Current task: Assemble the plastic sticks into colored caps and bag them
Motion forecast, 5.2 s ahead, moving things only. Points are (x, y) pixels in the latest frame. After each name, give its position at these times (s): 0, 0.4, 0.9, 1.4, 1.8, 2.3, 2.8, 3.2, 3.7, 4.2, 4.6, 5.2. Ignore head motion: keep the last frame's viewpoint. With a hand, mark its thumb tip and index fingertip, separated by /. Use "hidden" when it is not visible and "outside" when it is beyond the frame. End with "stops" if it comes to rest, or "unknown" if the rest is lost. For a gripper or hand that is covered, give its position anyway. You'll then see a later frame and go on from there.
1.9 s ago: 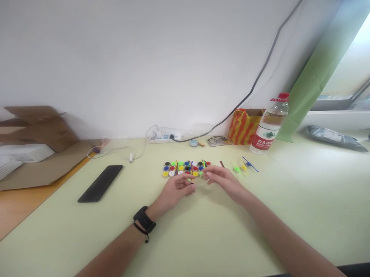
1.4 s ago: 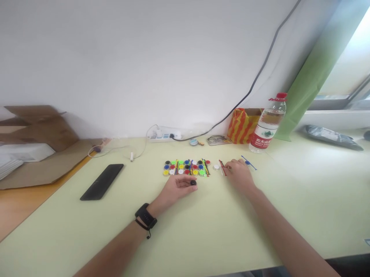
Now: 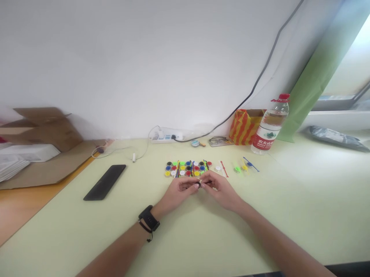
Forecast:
black plastic stick: (200, 183) (200, 189) (195, 186) (196, 190) (197, 190) (199, 183) (199, 184) (198, 181) (200, 186) stops
left hand: (201, 187)/(204, 181) (201, 192)/(201, 184) (202, 195)/(201, 187) (202, 195)/(203, 187) (198, 186)/(200, 183) (196, 185)/(196, 178) stops
right hand: (202, 185)/(200, 182) (200, 186)/(201, 176) (198, 189)/(197, 178) (202, 188)/(199, 178) (202, 186)/(202, 176) (207, 180)/(205, 163) (203, 184)/(201, 178) (204, 184)/(203, 166) (202, 183)/(204, 181) (206, 183)/(205, 168) (202, 184)/(205, 183) (207, 181)/(206, 172)

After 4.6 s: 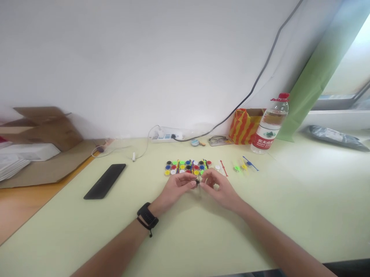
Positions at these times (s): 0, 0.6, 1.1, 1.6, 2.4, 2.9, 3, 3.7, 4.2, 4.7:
black round cap: (197, 181) (197, 181) (194, 177) (189, 172) (192, 175) (192, 175) (192, 175) (193, 176) (197, 180) hidden
black plastic stick: (199, 184) (199, 183) (196, 179) (191, 172) (195, 177) (194, 177) (195, 179) (195, 176) (198, 182) (206, 188)
white plastic stick: hidden hidden hidden hidden hidden hidden hidden (219, 163) (211, 177) (214, 185)
left hand: (197, 184)/(198, 179) (197, 183)/(197, 179) (193, 178)/(194, 174) (187, 173)/(190, 169) (189, 178)/(190, 171) (190, 179)/(189, 171) (190, 180)/(189, 172) (190, 180)/(189, 173) (195, 182)/(195, 177) (199, 187)/(199, 181)
right hand: (201, 183)/(204, 182) (206, 180)/(206, 171) (206, 177)/(208, 181) (210, 181)/(209, 180) (219, 178)/(218, 168) (225, 173)/(220, 171) (225, 173)/(221, 173) (220, 167)/(220, 165) (205, 183)/(206, 183) (208, 179)/(212, 186)

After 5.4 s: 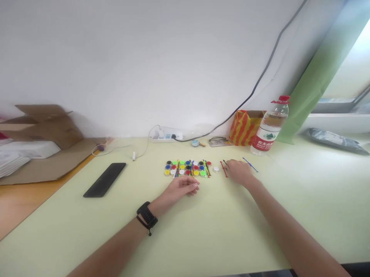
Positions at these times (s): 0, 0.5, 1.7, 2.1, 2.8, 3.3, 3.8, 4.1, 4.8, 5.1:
white round cap: (216, 168) (216, 168) (216, 168) (218, 174) (194, 184) (194, 182) (195, 182) (196, 183) (192, 181) (190, 178)
white plastic stick: hidden hidden hidden hidden (205, 182) (196, 181) (196, 185) (201, 182) (192, 182) (188, 181)
left hand: (199, 186)/(199, 186) (198, 185)/(199, 186) (199, 187)/(199, 188) (199, 187)/(199, 188) (200, 189)/(196, 186) (200, 190)/(200, 180) (199, 186)/(202, 182) (200, 188)/(201, 184) (197, 186)/(190, 184) (196, 182)/(192, 181)
right hand: (227, 167)/(229, 170) (230, 164)/(232, 166) (227, 170)/(226, 172) (227, 173)/(228, 176) (206, 183)/(211, 187) (200, 179)/(198, 184) (200, 185)/(199, 182) (200, 184)/(199, 179) (197, 185)/(196, 177) (199, 180)/(198, 177)

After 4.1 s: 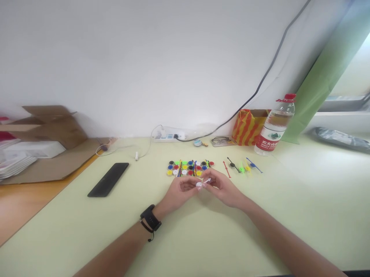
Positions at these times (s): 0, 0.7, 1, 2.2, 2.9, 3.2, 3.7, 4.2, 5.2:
white plastic stick: (203, 183) (195, 183) (191, 182) (199, 186) (200, 183) (201, 183) (200, 186) (201, 183) (200, 186)
left hand: (203, 189)/(204, 185) (200, 187)/(193, 185) (199, 183)/(194, 182) (196, 182)/(194, 177) (198, 184)/(198, 177) stops
right hand: (203, 185)/(202, 180) (200, 187)/(199, 178) (202, 181)/(201, 177) (208, 175)/(220, 192) (202, 182)/(200, 181) (207, 173)/(206, 164) (206, 176)/(207, 178) (206, 181)/(203, 168) (204, 182)/(201, 175)

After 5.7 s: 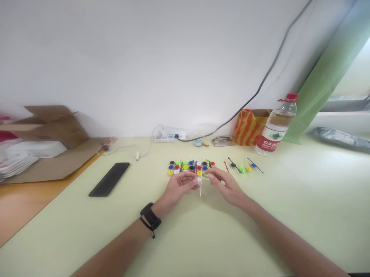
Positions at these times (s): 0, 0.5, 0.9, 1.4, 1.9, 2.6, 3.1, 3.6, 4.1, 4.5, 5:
right hand: (211, 176)/(208, 180) (208, 178)/(213, 184) (205, 182)/(203, 176) (209, 178)/(209, 175) (204, 184)/(205, 180) (210, 176)/(209, 180) (212, 176)/(217, 190) (205, 185)/(202, 179) (209, 179)/(215, 192) (206, 186)/(202, 178) (209, 179)/(215, 192)

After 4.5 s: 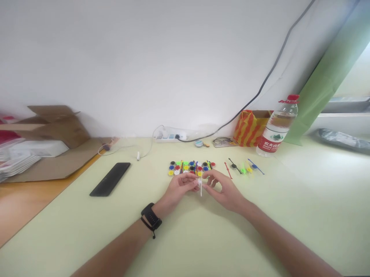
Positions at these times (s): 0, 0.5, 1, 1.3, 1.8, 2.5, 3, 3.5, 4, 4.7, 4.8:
red plastic stick: (228, 170) (228, 170) (228, 170) (228, 170) (228, 170) (228, 170) (228, 170) (228, 170) (228, 170) (223, 168) (222, 164)
left hand: (200, 182)/(200, 179) (199, 182)/(199, 179) (199, 182)/(199, 179) (199, 182)/(199, 179) (200, 182)/(199, 179) (201, 182)/(202, 181) (202, 181)/(205, 187) (204, 186)/(205, 190) stops
right hand: (206, 187)/(202, 179) (209, 180)/(215, 193) (206, 188)/(201, 178) (207, 185)/(204, 165) (206, 184)/(211, 189) (206, 187)/(200, 183) (213, 178)/(216, 184) (234, 166)/(236, 171) (232, 165)/(234, 167) (228, 168)/(227, 169) (228, 166)/(227, 167)

